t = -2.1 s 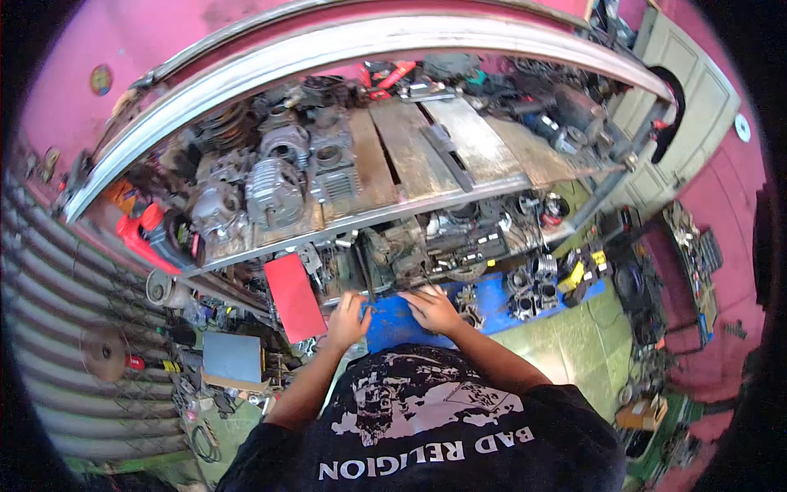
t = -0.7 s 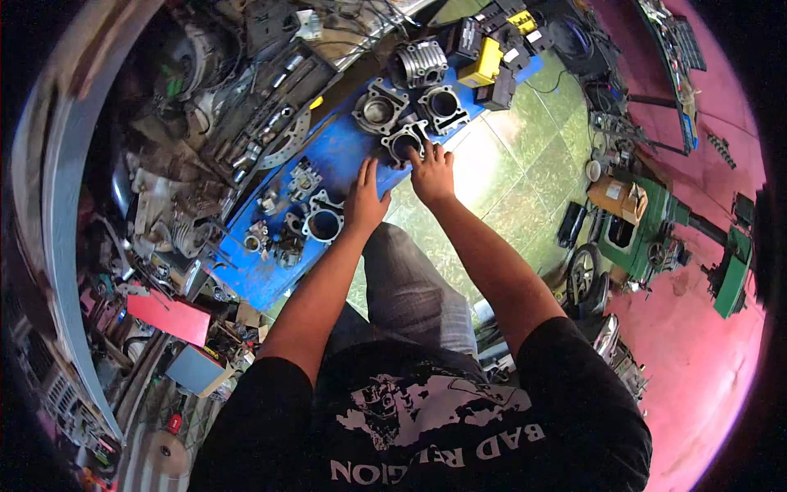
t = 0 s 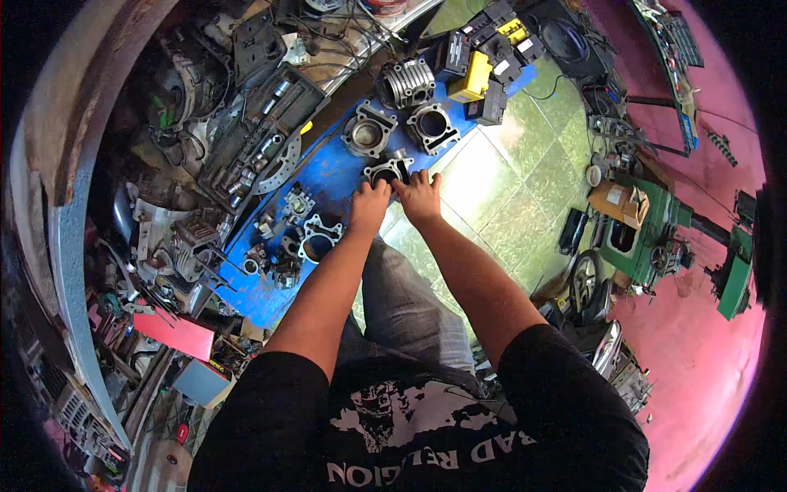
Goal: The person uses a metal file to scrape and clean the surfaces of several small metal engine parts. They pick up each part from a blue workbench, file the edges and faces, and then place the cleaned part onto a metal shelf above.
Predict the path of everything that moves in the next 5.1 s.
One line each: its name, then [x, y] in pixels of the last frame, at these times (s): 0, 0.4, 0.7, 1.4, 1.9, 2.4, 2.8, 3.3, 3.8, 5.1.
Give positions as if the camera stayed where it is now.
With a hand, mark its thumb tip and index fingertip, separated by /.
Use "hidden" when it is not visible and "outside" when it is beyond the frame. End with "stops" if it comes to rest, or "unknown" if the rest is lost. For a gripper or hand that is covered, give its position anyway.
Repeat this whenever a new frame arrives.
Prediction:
grey metal engine cylinder block: [387, 176] [387, 221] [313, 297] [56, 368] [54, 359] [52, 350] [54, 350] [56, 355] [52, 351] [52, 348]
dark long-handled wire brush: [21, 292] [21, 292] [21, 292] [21, 292] [21, 292] hidden hidden [61, 422] hidden hidden
left hand: [379, 198]/[382, 191] [378, 243]/[383, 235] [317, 313]/[323, 307] [82, 379]/[56, 371] [77, 364]/[49, 355] [68, 346]/[33, 353] [63, 346]/[39, 343] [63, 343]/[42, 345] [60, 343]/[37, 342] [59, 342]/[37, 338]
right hand: [400, 191]/[396, 183] [402, 238]/[401, 230] [359, 289]/[340, 292] [68, 348]/[48, 341] [83, 273]/[69, 224] [40, 269]/[20, 225] unknown

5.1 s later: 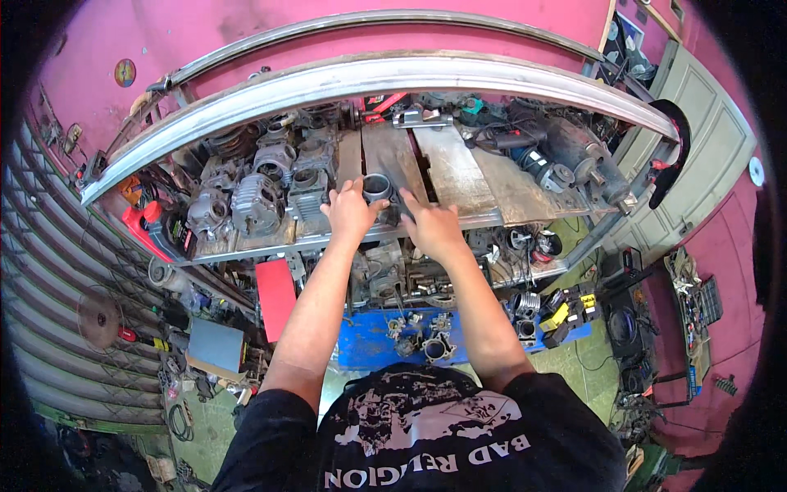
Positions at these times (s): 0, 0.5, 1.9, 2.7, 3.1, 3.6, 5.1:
grey metal engine cylinder block: [378, 198] [374, 197] [382, 195] [384, 190] [384, 193] [396, 197] [398, 201]
dark long-handled wire brush: [397, 183] [403, 197] [443, 201] [411, 179] [413, 182] [428, 182] [414, 175]
left hand: [386, 206]/[362, 180] [380, 206]/[359, 180] [368, 218]/[362, 174] [383, 211]/[364, 189] [374, 215]/[364, 186] [361, 187]/[378, 170] [402, 221]/[375, 187]
right hand: [406, 220]/[407, 191] [411, 233]/[411, 204] [458, 235]/[459, 215] [406, 210]/[414, 189] [421, 214]/[422, 190] [440, 219]/[439, 197] [432, 208]/[430, 187]

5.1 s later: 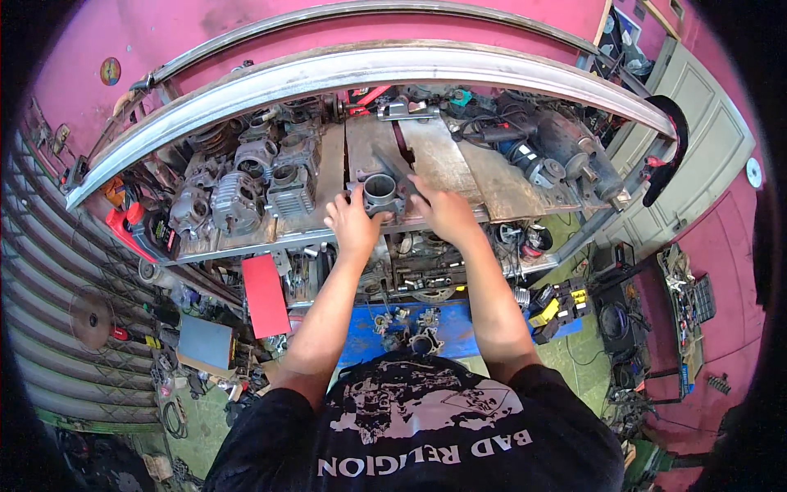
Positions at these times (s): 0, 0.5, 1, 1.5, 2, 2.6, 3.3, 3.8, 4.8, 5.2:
grey metal engine cylinder block: [381, 197] [373, 193] [372, 187] [368, 186] [375, 182] [391, 192] [374, 184] [364, 182] stops
dark long-handled wire brush: [396, 171] [391, 170] [388, 167] [388, 165] [405, 172] [430, 175] [396, 177] [399, 188] [409, 182] [395, 193]
left hand: [386, 218]/[358, 183] [365, 210]/[361, 171] [388, 205]/[347, 182] [361, 193]/[359, 167] [375, 182]/[348, 152] [388, 204]/[385, 163] [385, 209]/[355, 177] [366, 206]/[348, 175] [365, 205]/[346, 173] [362, 210]/[346, 166]
right hand: [415, 204]/[413, 183] [411, 201]/[407, 177] [403, 193]/[401, 170] [401, 194]/[401, 171] [418, 195]/[418, 179] [444, 202]/[444, 185] [412, 211]/[411, 182] [411, 227]/[416, 190] [413, 227]/[420, 193] [408, 227]/[413, 194]

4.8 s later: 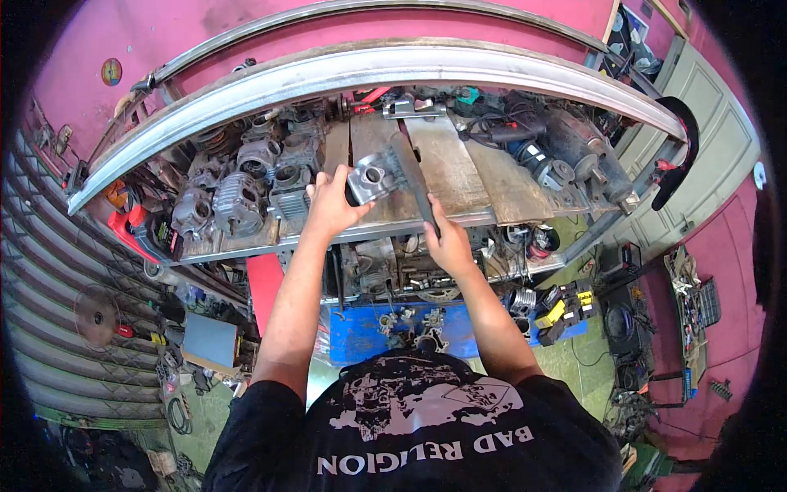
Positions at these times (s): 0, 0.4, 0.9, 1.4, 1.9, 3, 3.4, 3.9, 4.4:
grey metal engine cylinder block: [374, 178] [371, 183] [364, 186] [382, 169] [397, 177] [381, 181] [382, 179] [380, 177] [406, 175]
dark long-handled wire brush: [416, 184] [401, 195] [393, 215] [430, 193] [431, 205] [392, 196] [397, 194] [401, 190] [448, 192]
left hand: [371, 207]/[351, 174] [368, 212]/[352, 167] [360, 214]/[346, 164] [375, 191]/[357, 158] [397, 198]/[378, 161] [384, 204]/[369, 164] [383, 203]/[368, 164] [381, 204]/[359, 158] [396, 201]/[384, 166]
right hand: [420, 231]/[427, 196] [414, 231]/[420, 197] [401, 266]/[407, 230] [433, 240]/[443, 204] [432, 257]/[443, 220] [395, 248]/[402, 212] [402, 249]/[408, 216] [411, 235]/[416, 201] [446, 238]/[459, 205]

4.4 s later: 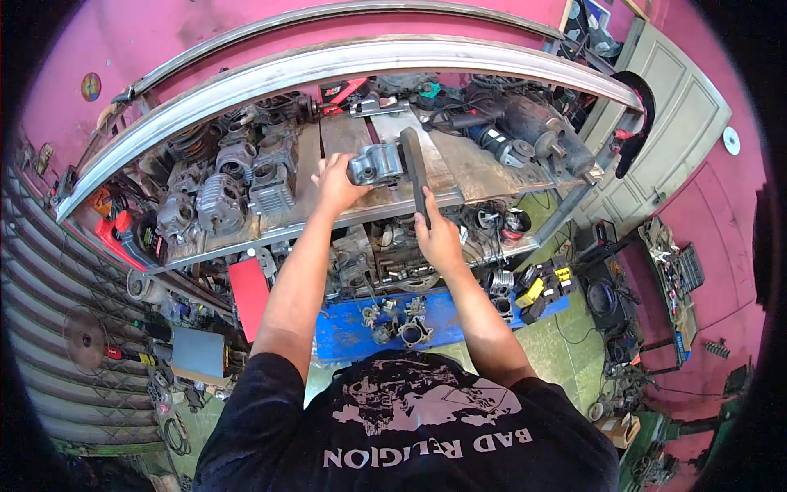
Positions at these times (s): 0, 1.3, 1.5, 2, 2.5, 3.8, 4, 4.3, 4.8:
grey metal engine cylinder block: [376, 165] [356, 183] [357, 182] [355, 182] [367, 176] [358, 180] stops
dark long-handled wire brush: [416, 175] [392, 180] [393, 168] [400, 174] [403, 179] [388, 181] [377, 176] [368, 167] [387, 166]
left hand: [368, 189]/[355, 158] [355, 205]/[330, 168] [353, 204]/[329, 168] [351, 206]/[330, 170] [360, 196]/[350, 160] [367, 200]/[346, 161] [364, 202]/[342, 163] [366, 200]/[340, 167] [360, 179]/[344, 161]
right hand: [418, 218]/[427, 186] [428, 207]/[410, 184] [432, 185]/[410, 165] [432, 194]/[416, 171] [412, 224]/[416, 195] [398, 228]/[401, 201] [382, 218]/[380, 191] [377, 206]/[375, 183] [391, 208]/[394, 179]

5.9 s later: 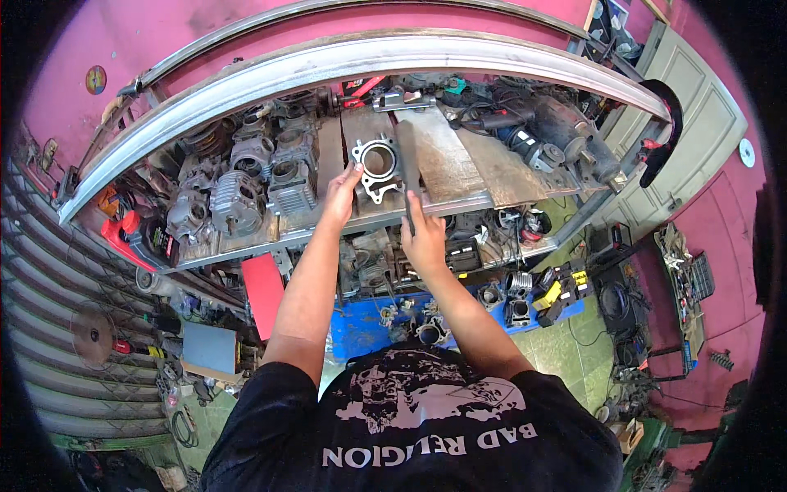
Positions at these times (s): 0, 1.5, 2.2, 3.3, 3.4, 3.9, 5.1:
grey metal engine cylinder block: [378, 167] [379, 168] [380, 168] [372, 161] [370, 163] [365, 160] [348, 161]
dark long-handled wire brush: [408, 172] [400, 196] [403, 186] [443, 158] [426, 160] stops
left hand: [357, 164]/[360, 160] [356, 167]/[353, 164] [358, 167]/[355, 162] [350, 157]/[351, 171] [352, 155]/[346, 173] [364, 174]/[344, 178] [339, 187]/[327, 160]
right hand: [400, 224]/[404, 194] [399, 247]/[401, 216] [410, 245]/[408, 209] [449, 184]/[438, 162] [417, 181]/[403, 155] [387, 196]/[376, 160] [366, 180]/[359, 152]

